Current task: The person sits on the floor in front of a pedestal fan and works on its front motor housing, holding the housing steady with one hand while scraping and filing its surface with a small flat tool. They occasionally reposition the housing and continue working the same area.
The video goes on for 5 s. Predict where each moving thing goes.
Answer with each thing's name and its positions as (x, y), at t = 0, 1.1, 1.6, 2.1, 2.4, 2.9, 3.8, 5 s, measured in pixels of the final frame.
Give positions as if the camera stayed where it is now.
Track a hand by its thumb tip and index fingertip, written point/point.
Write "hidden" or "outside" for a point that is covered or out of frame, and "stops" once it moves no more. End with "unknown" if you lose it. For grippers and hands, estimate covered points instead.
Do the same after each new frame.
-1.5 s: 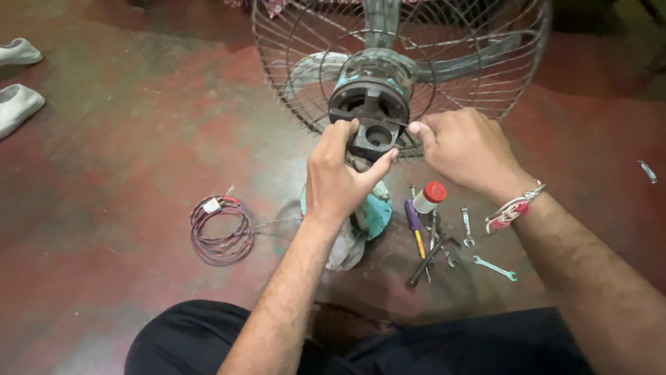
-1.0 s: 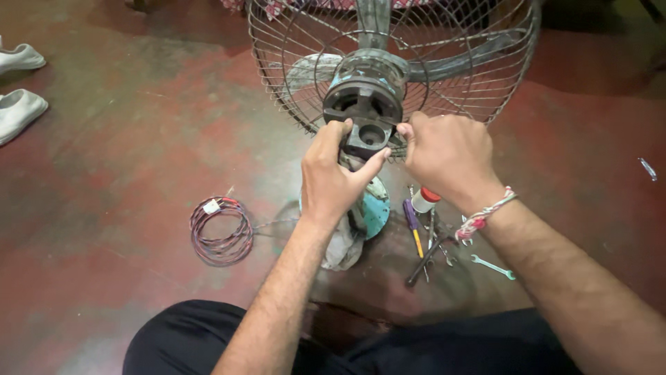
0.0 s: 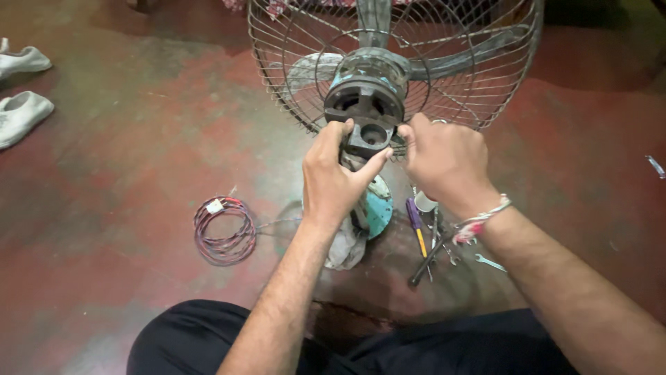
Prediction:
small flat metal file: (395, 126) (410, 122) (403, 120) (400, 114) (405, 119) (401, 112) stops
right hand: (403, 130)/(419, 137) (423, 125)/(439, 136) (415, 120)/(421, 136) (414, 116)/(425, 127) (407, 118)/(423, 112) (408, 114)/(427, 112) (405, 110)/(419, 110) (409, 118)/(404, 107)

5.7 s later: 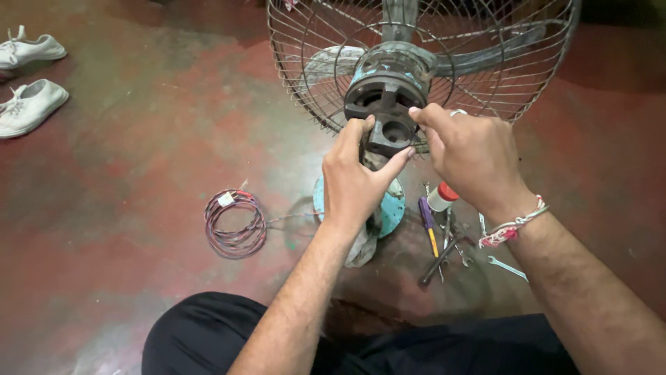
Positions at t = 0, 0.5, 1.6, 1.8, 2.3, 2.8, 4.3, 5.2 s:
grey cloth rag: (363, 243) (362, 243) (353, 236) stops
left hand: (410, 153)/(371, 124) (410, 151)/(371, 125) (397, 152)/(363, 119) (393, 150)/(361, 114) (395, 152)/(362, 114) stops
right hand: (425, 127)/(417, 116) (426, 121)/(420, 110) (413, 125)/(414, 119) (413, 123)/(408, 115) (413, 124)/(411, 118) (412, 118)/(413, 108) (420, 121)/(419, 116) (436, 127)/(414, 112)

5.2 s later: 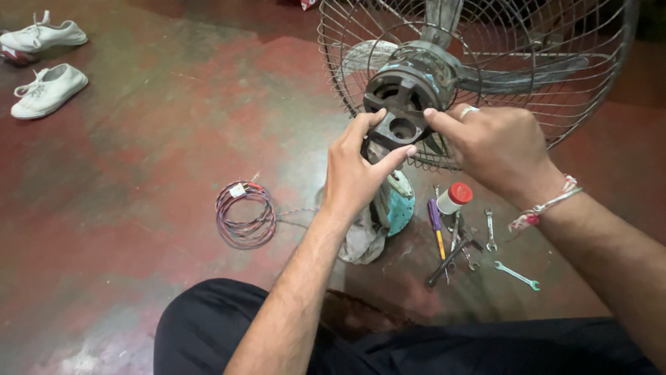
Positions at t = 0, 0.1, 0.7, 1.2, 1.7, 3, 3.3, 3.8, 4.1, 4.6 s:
small flat metal file: (419, 114) (415, 114) (407, 111) (431, 111) (421, 111) (442, 127) (439, 147) (457, 146) (457, 139) (460, 144)
grey cloth rag: (362, 235) (362, 235) (362, 236) (369, 239) (365, 240) (354, 178) (395, 96) (380, 93) (397, 103) (393, 111)
left hand: (412, 151)/(381, 113) (411, 150)/(381, 112) (411, 151)/(381, 113) (422, 149)/(388, 113) (417, 150)/(385, 115) (355, 109)/(337, 77) (413, 120)/(406, 88) (410, 141)/(412, 92) (411, 136)/(414, 96) (406, 142)/(414, 123)
right hand: (449, 130)/(428, 114) (448, 132)/(426, 116) (436, 133)/(418, 116) (453, 128)/(447, 118) (452, 123)/(433, 115) (454, 140)/(450, 123) (444, 155)/(439, 142) (446, 141)/(447, 126) (448, 138)/(450, 121) (451, 143)/(452, 125)

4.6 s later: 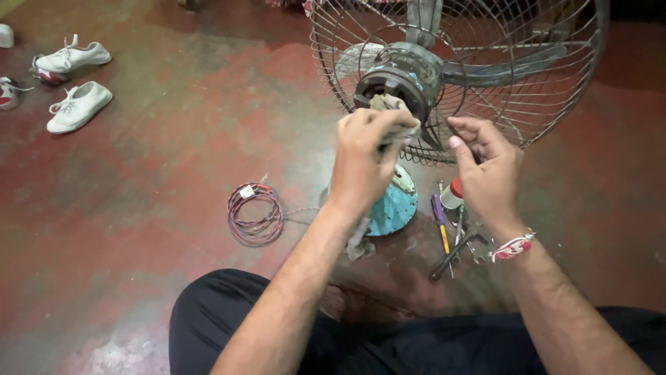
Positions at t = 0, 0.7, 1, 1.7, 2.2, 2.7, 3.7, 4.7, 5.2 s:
small flat metal file: (462, 140) (443, 140) (441, 146) (457, 143) (442, 144) (436, 140) (428, 126) stops
grey cloth rag: (391, 110) (387, 111) (401, 108) (364, 90) (385, 97) (383, 93) (363, 127) (376, 123) (375, 124)
left hand: (406, 139)/(413, 121) (398, 140)/(409, 121) (411, 137)/(423, 117) (345, 74)/(350, 62) (390, 91)/(392, 81) (392, 109)/(388, 99) (365, 119)/(362, 110) (382, 135)/(370, 113) (383, 136)/(372, 115)
right hand: (453, 139)/(454, 121) (439, 145)/(440, 123) (432, 148)/(431, 129) (446, 141)/(448, 123) (437, 146)/(437, 130) (434, 143)/(436, 124) (439, 138)/(439, 124) (440, 127)/(439, 120) (446, 123)/(435, 119)

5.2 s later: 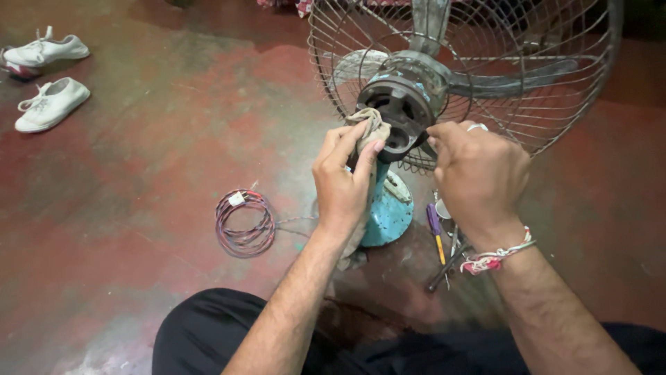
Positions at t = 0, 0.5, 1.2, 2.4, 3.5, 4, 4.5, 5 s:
grey cloth rag: (370, 131) (372, 131) (362, 173) (376, 115) (371, 123) (399, 144) (389, 132) (355, 235)
left hand: (378, 144)/(367, 123) (377, 144)/(366, 122) (361, 139)/(362, 127) (394, 150)/(387, 138) (400, 140)/(398, 120) (392, 150)/(403, 125) (380, 139)/(389, 110) (387, 151)/(396, 111)
right hand: (443, 133)/(432, 128) (436, 136)/(431, 133) (425, 147)/(427, 137) (436, 148)/(440, 138) (438, 144)/(442, 134) (433, 150)/(435, 138) (432, 146)/(434, 137) (426, 148)/(430, 141)

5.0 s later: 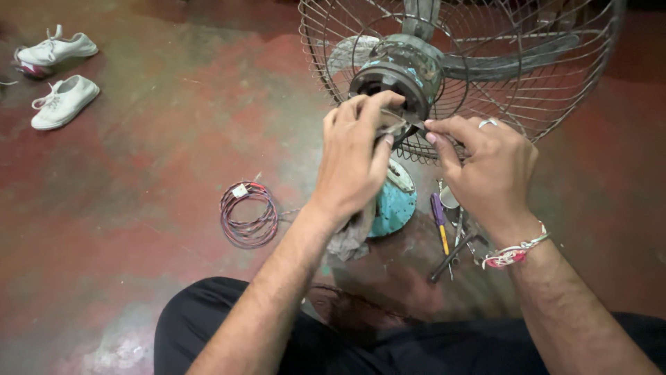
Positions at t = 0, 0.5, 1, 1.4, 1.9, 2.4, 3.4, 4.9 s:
small flat metal file: (419, 123) (423, 122) (421, 126) (415, 129) (407, 135) (438, 109) (418, 110) (433, 119)
grey cloth rag: (356, 224) (344, 196) (350, 231) (351, 230) (352, 234) (353, 237) (353, 242) (354, 245)
left hand: (388, 139)/(396, 97) (320, 120)/(331, 112) (373, 139)/(370, 113) (371, 138)/(368, 113) (369, 142)/(367, 115) (397, 154)/(368, 115) (410, 151)/(367, 113) (408, 152)/(370, 112)
right hand: (428, 135)/(432, 127) (435, 133)/(436, 119) (436, 139)/(434, 125) (432, 143)/(430, 131) (426, 148)/(423, 135) (456, 120)/(453, 107) (442, 134)/(428, 116) (441, 133)/(444, 115)

